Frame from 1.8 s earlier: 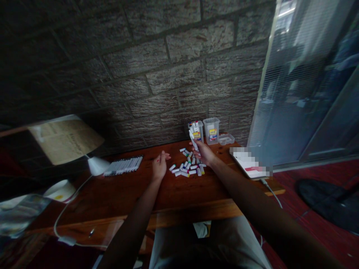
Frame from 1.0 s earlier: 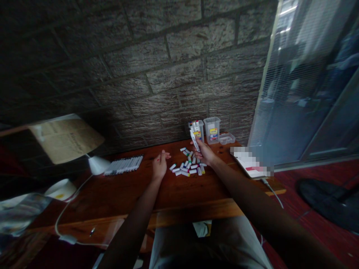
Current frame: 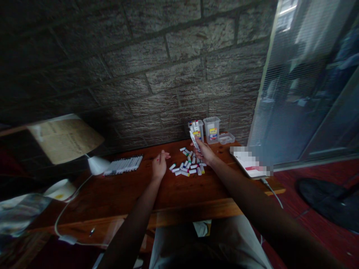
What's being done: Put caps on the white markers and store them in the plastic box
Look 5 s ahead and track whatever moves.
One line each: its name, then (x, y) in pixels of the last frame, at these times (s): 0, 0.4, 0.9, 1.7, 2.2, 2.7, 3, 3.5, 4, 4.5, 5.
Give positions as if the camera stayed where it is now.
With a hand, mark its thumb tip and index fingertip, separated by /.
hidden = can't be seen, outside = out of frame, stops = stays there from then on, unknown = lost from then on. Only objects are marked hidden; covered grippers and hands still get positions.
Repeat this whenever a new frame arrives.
white marker: (195, 141) (194, 141) (193, 141) (167, 152) (162, 154) (165, 157) (167, 157) (169, 153) (173, 156) stops
white marker cap: (173, 167) (173, 167) (173, 167) (173, 167) (173, 167) (174, 167) (180, 155) (191, 140) (190, 144) (187, 147) (185, 149)
left hand: (163, 150)/(169, 155) (163, 150)/(169, 154) (163, 150)/(169, 154) (164, 150)/(167, 149) (161, 149)/(164, 150) (166, 150)/(168, 154) (167, 151)/(169, 153) (172, 153)/(172, 154) (176, 157)/(176, 158) stops
right hand: (195, 136)/(191, 144) (196, 136)/(191, 145) (193, 137)/(193, 147) (177, 163)/(176, 155) (176, 170)/(175, 169) (178, 169)/(176, 169) (182, 152)/(182, 151) (194, 141)/(195, 138) (190, 148)/(191, 144) (189, 147)/(189, 142) (187, 148)/(187, 145)

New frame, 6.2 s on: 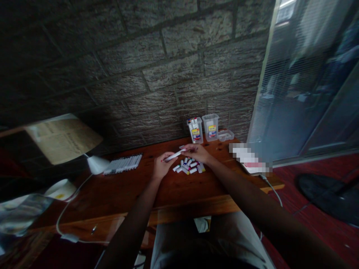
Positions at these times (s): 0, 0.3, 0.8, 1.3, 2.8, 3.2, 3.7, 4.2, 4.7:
white marker: (174, 155) (176, 155) (178, 154) (178, 151) (183, 146) (183, 146) (186, 143) (187, 138) (188, 138)
white marker cap: (182, 151) (184, 152) (185, 151) (189, 151) (177, 142) (176, 143) (181, 138) (182, 132) (184, 131)
left hand: (177, 158)/(175, 155) (178, 159)/(177, 155) (177, 157)/(174, 152) (168, 150)/(168, 149) (168, 151)/(173, 152) stops
right hand: (182, 154)/(181, 151) (181, 157)/(180, 154) (181, 155)/(180, 152) (182, 155)/(181, 151) (184, 147)/(186, 153) (184, 146)/(185, 152) (187, 142)/(189, 151) (188, 140)/(186, 146) (189, 139)/(190, 142)

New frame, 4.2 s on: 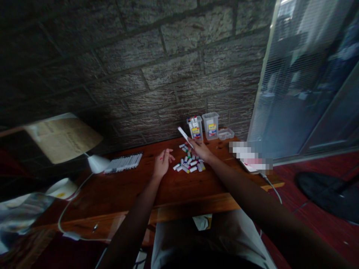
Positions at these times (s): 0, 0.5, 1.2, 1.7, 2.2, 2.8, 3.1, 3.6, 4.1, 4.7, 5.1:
white marker: (186, 137) (188, 137) (189, 137) (191, 135) (189, 137) (184, 141) (187, 139) (188, 137) (186, 141) (184, 144) (177, 156)
white marker cap: (181, 131) (183, 130) (185, 130) (187, 128) (185, 132) (179, 135) (181, 133) (184, 131) (181, 136) (178, 139) (168, 159)
right hand: (187, 139)/(185, 145) (188, 138)/(189, 142) (191, 134)/(189, 143) (192, 133)/(190, 142) (190, 136)/(190, 145) (184, 144)/(186, 144) (188, 140)/(186, 144) (190, 136)/(187, 143) (187, 139)/(186, 147) (184, 143)/(186, 151) (178, 158)/(177, 153)

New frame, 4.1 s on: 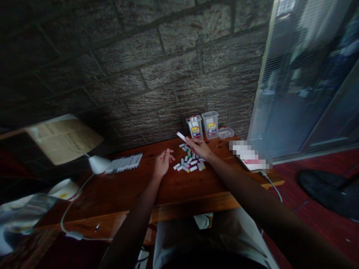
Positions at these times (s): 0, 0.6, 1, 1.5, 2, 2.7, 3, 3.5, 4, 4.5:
white marker: (186, 140) (184, 143) (177, 156) (177, 155) (177, 155) (178, 156) (178, 153) stops
white marker cap: (181, 135) (178, 139) (168, 158) (168, 157) (169, 158) (170, 157) (171, 153) (170, 152) stops
left hand: (168, 150)/(173, 152) (169, 151)/(173, 151) (174, 153)/(174, 156) (177, 155)/(175, 156) (180, 158)/(176, 156) (177, 158)/(176, 150) (174, 155)/(172, 148) (172, 152)/(173, 156) (172, 152)/(173, 151) (168, 150)/(172, 157)
right hand: (187, 138)/(186, 147) (184, 143)/(186, 151) (178, 158)/(177, 152) (183, 142)/(182, 149) (182, 145)/(182, 150) (178, 158)/(179, 159) (180, 156)/(179, 156) (179, 155)/(179, 156) (180, 153)/(186, 158) (180, 152)/(184, 157)

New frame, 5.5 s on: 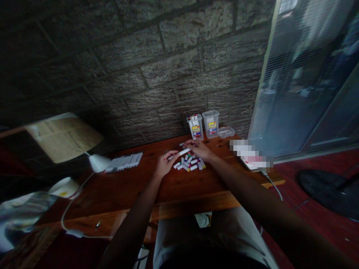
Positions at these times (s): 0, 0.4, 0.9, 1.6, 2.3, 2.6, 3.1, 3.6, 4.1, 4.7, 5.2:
left hand: (179, 155)/(179, 152) (179, 157)/(178, 154) (177, 154)/(176, 152) (176, 153)/(174, 151) (176, 154)/(174, 151) (176, 154)/(175, 151) (178, 156)/(176, 149) (174, 154)/(167, 141) (165, 149)/(172, 146) stops
right hand: (185, 145)/(184, 146) (187, 142)/(185, 143) (185, 144)/(187, 144) (187, 144)/(186, 142) (185, 146)/(185, 144) (184, 146)/(184, 146) (180, 155)/(181, 153) (177, 156)/(179, 154) (176, 159)/(181, 157) (174, 161)/(178, 156) (173, 161)/(181, 157)

